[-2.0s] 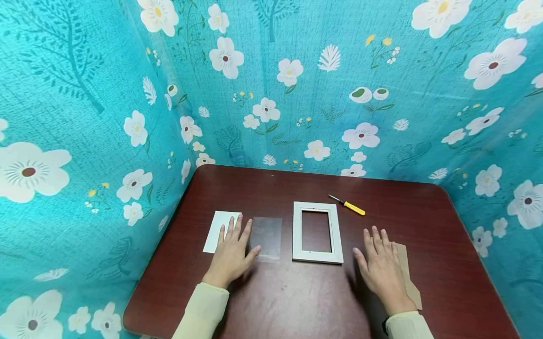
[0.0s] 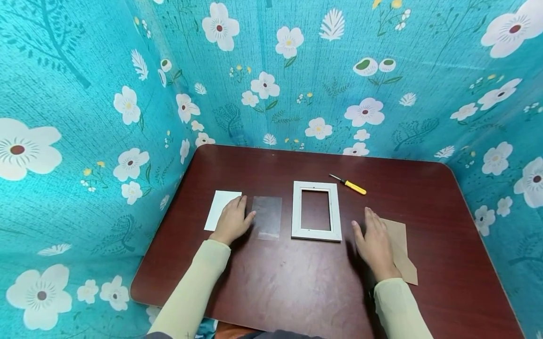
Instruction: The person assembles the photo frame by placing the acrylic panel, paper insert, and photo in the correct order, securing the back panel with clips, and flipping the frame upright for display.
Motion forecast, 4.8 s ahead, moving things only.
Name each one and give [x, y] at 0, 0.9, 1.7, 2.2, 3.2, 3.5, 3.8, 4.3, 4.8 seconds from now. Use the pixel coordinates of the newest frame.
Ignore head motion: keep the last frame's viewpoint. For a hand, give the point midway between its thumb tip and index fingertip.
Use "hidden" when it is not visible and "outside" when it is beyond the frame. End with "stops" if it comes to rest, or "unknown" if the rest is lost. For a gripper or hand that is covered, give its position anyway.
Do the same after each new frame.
left hand: [255, 205] [265, 217] [265, 219] [263, 217] [261, 218] [260, 215] [269, 217] stops
right hand: [366, 216] [350, 218] [345, 224] stops

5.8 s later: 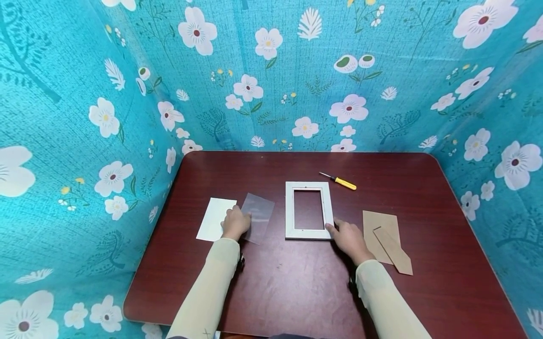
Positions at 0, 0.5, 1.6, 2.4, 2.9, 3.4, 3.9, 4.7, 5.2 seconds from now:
clear acrylic panel: [255, 218] [256, 219] [259, 214] [270, 209] [283, 209] [289, 207] [296, 206] [304, 207] [308, 207]
left hand: [248, 211] [246, 210] [250, 217] [262, 211] [274, 211] [280, 209] [286, 208] [293, 206] [296, 206]

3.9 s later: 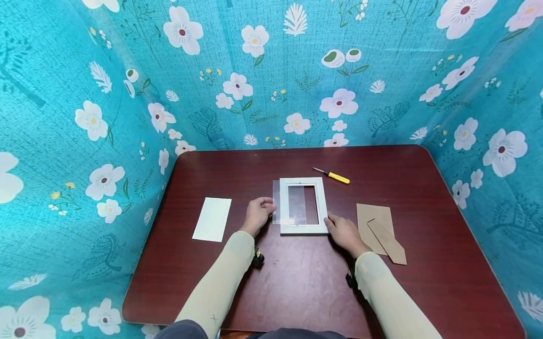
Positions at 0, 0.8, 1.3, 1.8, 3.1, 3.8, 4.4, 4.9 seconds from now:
clear acrylic panel: [289, 202] [298, 203] [301, 203] stops
left hand: [279, 204] [287, 203] [290, 202] stops

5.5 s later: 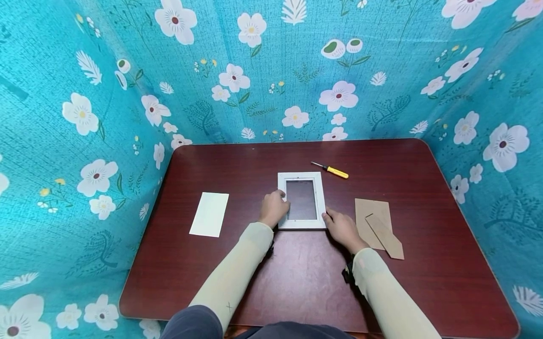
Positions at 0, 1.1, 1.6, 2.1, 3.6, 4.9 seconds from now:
left hand: [291, 198] [291, 197] [293, 201] [294, 204] [251, 200] [221, 204]

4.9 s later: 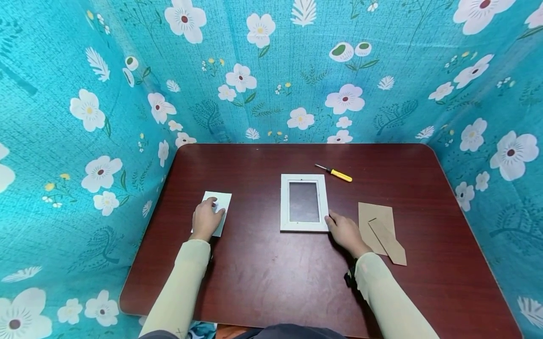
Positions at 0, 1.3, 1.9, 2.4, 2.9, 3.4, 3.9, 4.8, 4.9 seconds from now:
left hand: [224, 204] [210, 215] [211, 210] [208, 207] [200, 208] [198, 211] [198, 217] [206, 219] [207, 219]

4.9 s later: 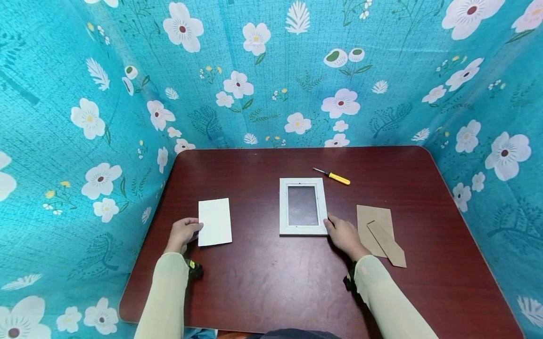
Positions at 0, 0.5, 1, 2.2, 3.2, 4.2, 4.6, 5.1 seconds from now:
white paper sheet: [215, 222] [217, 220] [217, 217] [229, 214] [247, 209] [261, 206] [265, 205] [275, 203]
left hand: [206, 224] [206, 222] [208, 220] [219, 214] [238, 209] [252, 206] [257, 204] [267, 202]

